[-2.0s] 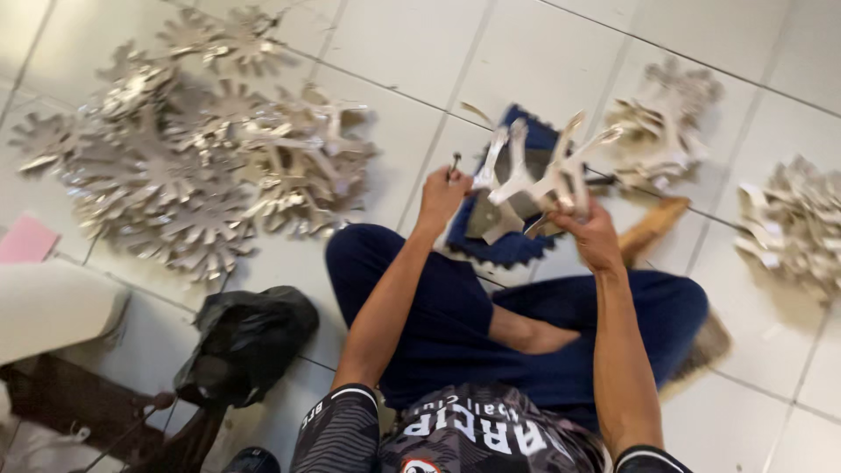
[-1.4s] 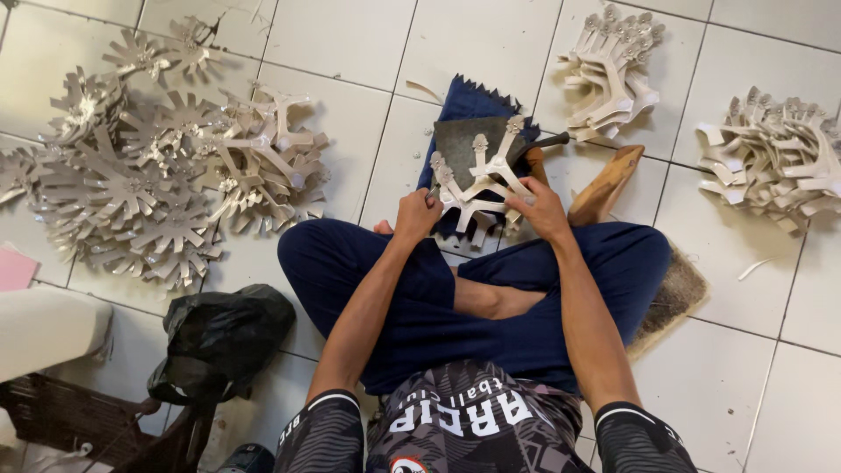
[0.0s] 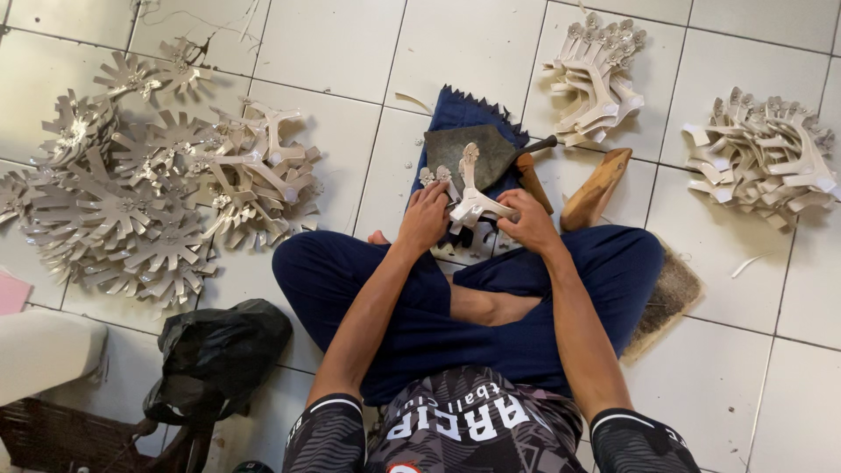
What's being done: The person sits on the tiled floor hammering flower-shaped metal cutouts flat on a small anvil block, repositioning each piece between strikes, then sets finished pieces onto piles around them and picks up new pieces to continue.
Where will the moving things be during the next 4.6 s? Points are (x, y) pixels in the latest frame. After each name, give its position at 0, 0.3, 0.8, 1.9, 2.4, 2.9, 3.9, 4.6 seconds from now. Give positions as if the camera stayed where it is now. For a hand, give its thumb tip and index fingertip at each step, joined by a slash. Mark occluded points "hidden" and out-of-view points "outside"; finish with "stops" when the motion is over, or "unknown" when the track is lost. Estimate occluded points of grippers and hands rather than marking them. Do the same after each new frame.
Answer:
wooden-handled hammer: (528, 168) (528, 168) (528, 168) (528, 168) (528, 168) (531, 166) (462, 204) (500, 190)
small metal punch: hidden hidden hidden (416, 171) (419, 170) (423, 176) (440, 185) (439, 162)
bunch of beige branched cutouts: (467, 197) (466, 202) (464, 200) (450, 204) (451, 204) (468, 207) stops
left hand: (446, 211)/(445, 200) (435, 199)/(432, 189) (429, 195)/(423, 186) (424, 180)/(423, 175) (423, 178)/(424, 172) (427, 180)/(428, 174) (434, 193)/(442, 183) (441, 167)/(440, 161)
right hand: (500, 221)/(502, 211) (500, 219)/(501, 204) (505, 213)/(506, 201) (451, 225)/(456, 196) (451, 227)/(455, 199) (536, 187)/(549, 178) (472, 231)/(479, 229) (494, 222)/(502, 232)

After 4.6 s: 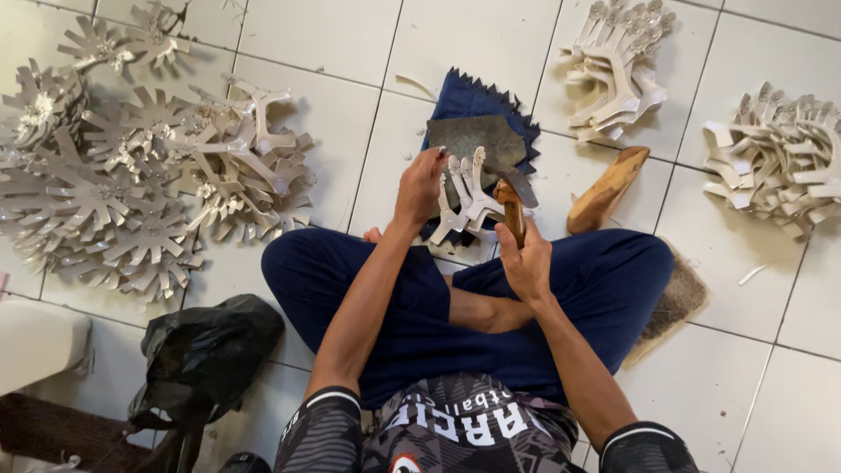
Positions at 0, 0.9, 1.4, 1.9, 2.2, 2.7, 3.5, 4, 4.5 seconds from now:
wooden-handled hammer: (509, 200) (553, 238) (530, 189) (523, 189) (630, 272) (511, 153) (517, 160) (520, 163) (660, 272)
small metal punch: (442, 154) (454, 166) (463, 150) (465, 163) (468, 164) (458, 152) (457, 157) (467, 158) (477, 164)
left hand: (444, 159)/(442, 152) (450, 172)/(454, 161) (464, 159)/(464, 156) (457, 173)/(467, 159) (461, 177)/(469, 160) (460, 163)/(458, 157) (458, 162)/(461, 155) (465, 166)/(471, 158) (472, 172)/(477, 159)
right hand: (498, 223)/(506, 233) (493, 238)/(490, 225) (517, 216)/(516, 227) (512, 213)/(513, 228) (568, 269)/(561, 237) (499, 178)/(497, 179) (503, 184)/(493, 185) (506, 187)/(499, 192) (593, 280)/(582, 254)

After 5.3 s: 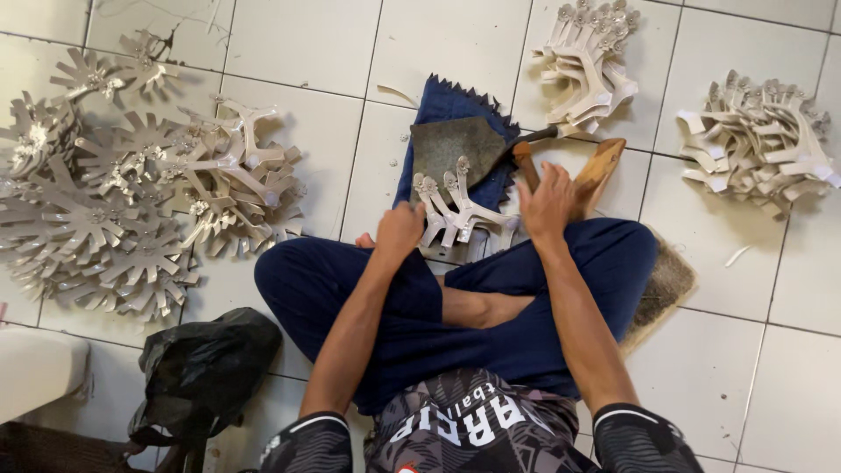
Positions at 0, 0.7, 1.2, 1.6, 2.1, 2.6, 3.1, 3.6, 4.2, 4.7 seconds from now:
small metal punch: hidden hidden hidden (391, 174) hidden hidden hidden (150, 282) (317, 233) (432, 200)
bunch of beige branched cutouts: (460, 213) (543, 140) (588, 65) (588, 65) hidden hidden hidden hidden hidden hidden
bunch of beige branched cutouts: hidden hidden hidden hidden (243, 158) (235, 144) (197, 166) (186, 217) (404, 135) (461, 182)
left hand: (423, 202)/(409, 213) (425, 191)/(427, 198) (418, 191)/(420, 196) (401, 180)/(392, 189) (257, 193)/(252, 197) (226, 168)/(229, 176) (170, 188)/(177, 201) (161, 256)/(170, 268) (322, 165)/(320, 162) (441, 209)/(429, 213)
right hand: (520, 184)/(545, 164) (532, 161)/(553, 147) (584, 91)/(610, 73) (437, 162)/(446, 140) (288, 166)/(287, 138) (310, 129)/(309, 125) (286, 170)/(283, 163) (282, 221)/(279, 213) (446, 175)/(456, 170) (499, 217)/(501, 208)

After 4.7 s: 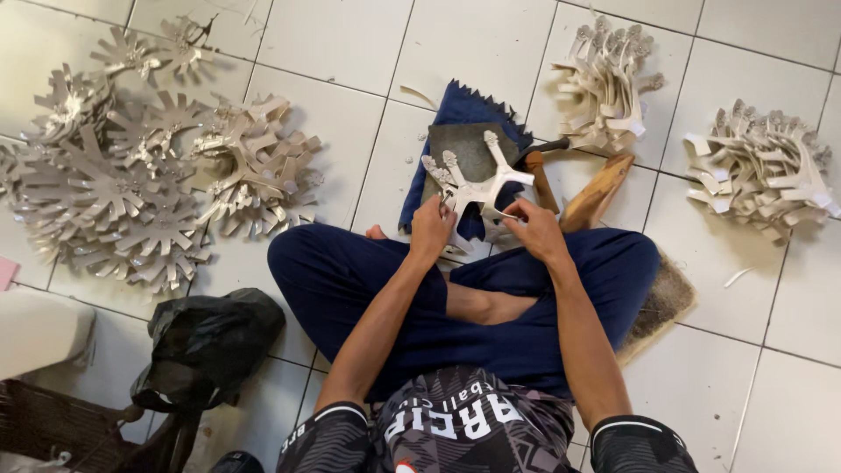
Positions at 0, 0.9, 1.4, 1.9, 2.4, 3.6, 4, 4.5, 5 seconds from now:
wooden-handled hammer: (537, 168) (537, 168) (537, 168) (537, 168) (562, 171) (520, 183) (475, 196) (499, 189) (492, 193)
small metal punch: (443, 201) hidden hidden (426, 154) (426, 161) (442, 170) (447, 174) (445, 156) (441, 164)
left hand: (451, 210)/(439, 213) (454, 218)/(440, 213) (452, 203)/(442, 203) (426, 164)/(426, 153) (430, 168)/(431, 162) (440, 178)/(444, 169) (440, 179)/(446, 169) (447, 162)/(450, 157) (441, 170)/(447, 161)
right hand: (506, 222)/(509, 214) (487, 207)/(496, 209) (484, 212)/(489, 210) (522, 196)/(534, 192) (550, 190)/(562, 189) (509, 211)/(510, 203) (472, 215)/(487, 210) (489, 214)/(495, 227) (482, 217)/(489, 233)

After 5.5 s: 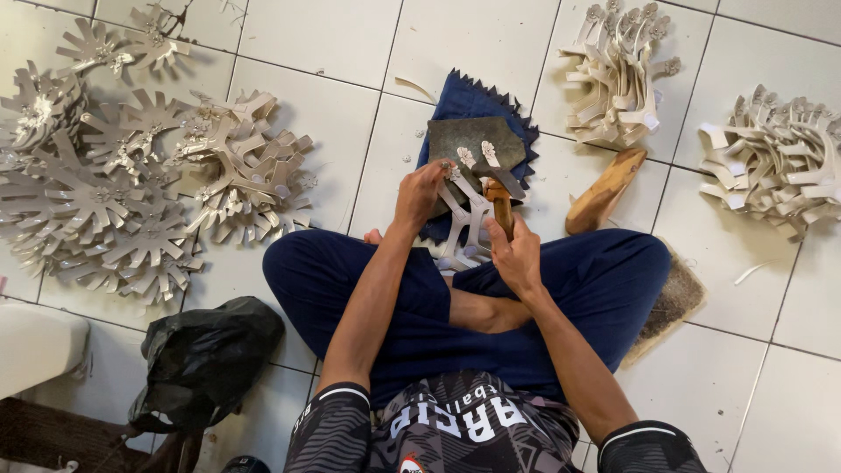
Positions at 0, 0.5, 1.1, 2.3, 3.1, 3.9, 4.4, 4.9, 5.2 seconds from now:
wooden-handled hammer: (498, 196) (500, 187) (507, 200) (514, 169) (498, 154) (589, 247) (550, 164) (551, 171) (551, 171)
small metal punch: (444, 167) (453, 167) (455, 161) (468, 154) (454, 158) (466, 167) (453, 190) (442, 211) (479, 179)
bunch of beige branched cutouts: (469, 210) (469, 210) (469, 210) (469, 210) (469, 210) (474, 210) (474, 210) (476, 205) (491, 187)
left hand: (443, 170)/(451, 164) (446, 173)/(454, 163) (449, 172)/(454, 163) (458, 169)/(469, 157) (455, 164)/(457, 160) (454, 177)/(466, 163) (424, 168)/(424, 179) (448, 220)/(439, 216) (465, 211)/(452, 217)
right hand: (488, 219)/(495, 234) (492, 212)/(498, 222) (497, 218)/(503, 223) (500, 195)/(510, 204) (482, 175)/(495, 178) (535, 246)/(532, 222) (540, 185)/(558, 182) (466, 232)/(480, 231) (479, 223)/(490, 204)

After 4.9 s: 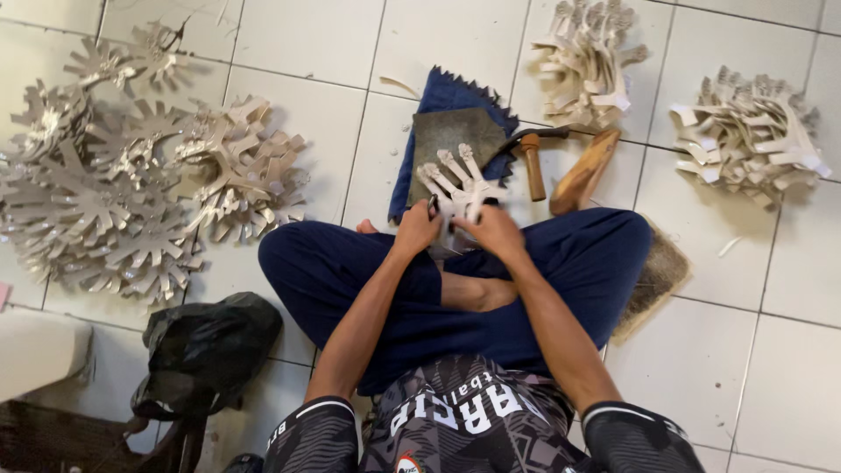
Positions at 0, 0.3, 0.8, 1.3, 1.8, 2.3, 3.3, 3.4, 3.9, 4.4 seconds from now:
small metal punch: (432, 205) (466, 169) (545, 85) (523, 52) (338, 201) (192, 215) (231, 189) (227, 186) (340, 148) (438, 187)
bunch of beige branched cutouts: (463, 192) (475, 171) (640, 41) (594, 36) stops
bunch of beige branched cutouts: hidden hidden hidden hidden hidden (237, 164) (225, 152) (224, 148) (360, 116) (462, 175)
left hand: (439, 213)/(430, 210) (454, 200)/(442, 207) (572, 95)/(551, 93) (546, 53)/(530, 44) (361, 198)/(362, 200) (212, 196)/(214, 204) (233, 174)/(253, 179) (233, 171)/(245, 172) (378, 149)/(365, 148) (453, 193)/(438, 197)
right hand: (457, 222)/(470, 222) (467, 210)/(477, 193) (619, 85)/(635, 75) (591, 81)/(615, 72) (515, 132)/(532, 112) (365, 199)/(367, 177) (256, 167)/(266, 145) (258, 165)/(266, 145) (390, 141)/(402, 144) (474, 188)/(481, 194)

